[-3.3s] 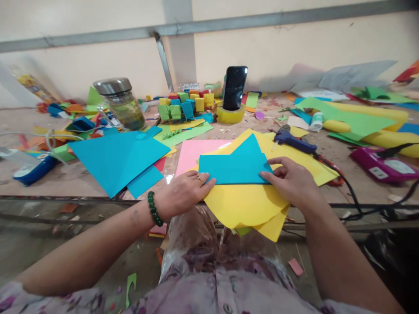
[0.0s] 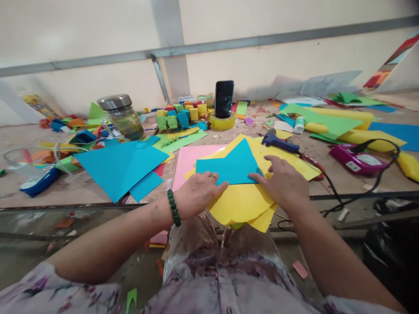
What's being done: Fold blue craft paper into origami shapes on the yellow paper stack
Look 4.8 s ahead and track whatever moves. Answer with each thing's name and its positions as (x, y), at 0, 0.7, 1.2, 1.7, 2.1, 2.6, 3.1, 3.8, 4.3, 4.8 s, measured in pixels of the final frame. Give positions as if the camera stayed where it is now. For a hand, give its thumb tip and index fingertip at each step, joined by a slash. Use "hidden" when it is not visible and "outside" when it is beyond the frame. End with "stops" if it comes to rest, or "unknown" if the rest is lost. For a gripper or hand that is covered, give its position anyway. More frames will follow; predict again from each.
blue folded paper: (236, 167) (235, 165) (236, 169) (232, 167) (232, 166) (238, 166) (231, 155) (235, 158) (239, 170) (235, 173)
left hand: (213, 190)/(223, 186) (216, 190)/(224, 185) (205, 193)/(217, 187) (189, 201)/(204, 186) (188, 209)/(203, 185) (224, 186)/(229, 177) (214, 170)/(217, 172) (217, 173)/(221, 174) (242, 226)/(234, 186) (209, 210)/(206, 185)
right hand: (253, 171)/(264, 159) (240, 189)/(237, 190) (281, 185)/(262, 187) (238, 185)/(225, 186) (258, 186)/(242, 183) (275, 177)/(272, 172) (274, 181)/(268, 174) (277, 179)/(270, 175) (243, 203)/(236, 189) (239, 210)/(235, 195)

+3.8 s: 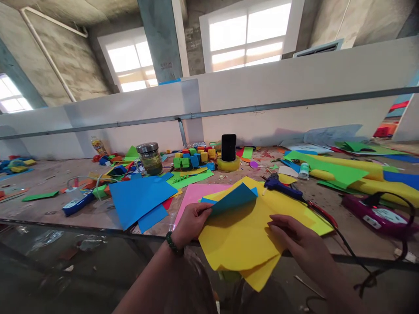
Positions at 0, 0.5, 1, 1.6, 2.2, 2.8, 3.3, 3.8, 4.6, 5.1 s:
blue folded paper: (234, 199) (238, 211) (234, 214) (231, 207) (230, 208) (218, 206) (235, 220) (243, 222) (247, 228) (248, 228)
yellow utility knife: outside outside outside outside outside outside outside (409, 242) (331, 278) (327, 280)
left hand: (216, 212)/(221, 214) (239, 279)/(233, 228) (206, 253)/(207, 224) (232, 270)/(227, 226) (211, 252)/(207, 223) (199, 239)/(197, 220) (206, 239)/(208, 227) (242, 228)/(238, 205) (241, 218)/(246, 204) (244, 221)/(249, 208)
right hand: (274, 225)/(271, 221) (240, 249)/(236, 232) (233, 255)/(234, 238) (229, 238)/(231, 237) (238, 236)/(232, 233) (309, 240)/(300, 229) outside unknown

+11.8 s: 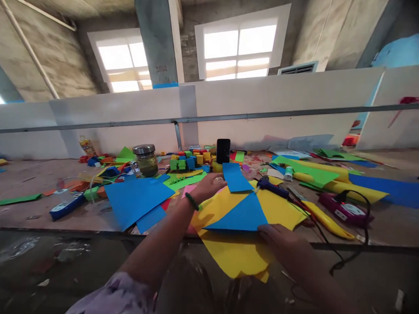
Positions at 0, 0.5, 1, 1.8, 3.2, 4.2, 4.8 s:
blue folded paper: (241, 216) (235, 217) (228, 213) (222, 210) (214, 207) (211, 200) (211, 201)
left hand: (232, 184)/(229, 175) (210, 229)/(223, 223) (206, 210)/(207, 211) (213, 236)/(215, 215) (196, 238)/(203, 230) (200, 227)/(202, 220) (197, 237)/(198, 221)
right hand: (265, 230)/(259, 232) (241, 228)/(238, 219) (261, 225)/(254, 224) (249, 235)/(241, 235) (243, 207)/(256, 208) (212, 210)/(221, 209) (211, 217)/(221, 214)

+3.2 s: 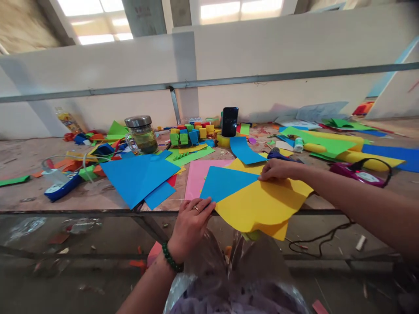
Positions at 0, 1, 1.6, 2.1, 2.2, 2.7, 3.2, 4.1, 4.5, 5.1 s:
blue folded paper: (225, 182) (222, 176) (222, 176) (230, 178) (230, 178) (222, 179) (171, 193) (221, 194) (240, 142) (232, 164)
yellow paper stack: (262, 201) (262, 201) (262, 201) (262, 201) (264, 199) (257, 194) (230, 171) (250, 172) (250, 172) (228, 167)
left hand: (209, 213)/(216, 205) (213, 203)/(213, 195) (210, 212)/(210, 196) (216, 209)/(212, 187) (217, 210)/(215, 191) (182, 186)/(184, 182) (123, 174)/(124, 162) (191, 167)/(199, 150) (215, 175)/(211, 159) (203, 180)/(208, 178)
right hand: (255, 181)/(268, 181) (223, 186)/(231, 184) (223, 192)/(232, 189) (272, 224)/(250, 189) (281, 232)/(259, 197) (282, 205)/(259, 199) (212, 195)/(211, 185) (228, 221)/(217, 186) (277, 153)/(269, 144) (253, 170)/(248, 163)

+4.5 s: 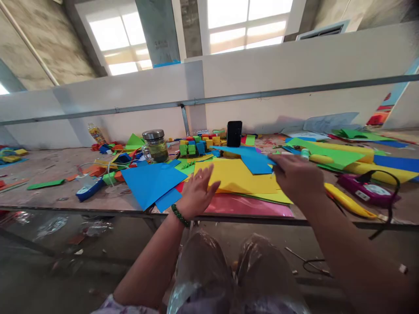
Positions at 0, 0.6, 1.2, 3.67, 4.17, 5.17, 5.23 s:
blue folded paper: (241, 153) (235, 172) (238, 169) hidden (250, 163) stops
blue paper strip: (258, 165) (258, 165) (258, 165) (258, 165) (258, 165) (258, 165) (266, 157)
yellow paper stack: (241, 179) (229, 175) (228, 177) (257, 213) stops
lime-yellow and green paper sheets: hidden hidden hidden (275, 141) (239, 182) (237, 190) (237, 190)
left hand: (217, 182)/(214, 167) (208, 187)/(213, 186) (211, 184)/(213, 186) (199, 202)/(204, 200) (222, 210)/(226, 211) (216, 215)/(211, 197) (217, 216)/(211, 196)
right hand: (275, 163)/(268, 155) (256, 179)/(252, 172) (259, 178)/(254, 178) (281, 145)/(280, 147) (242, 196)/(235, 196) (256, 177)/(257, 167) (257, 172)/(261, 163)

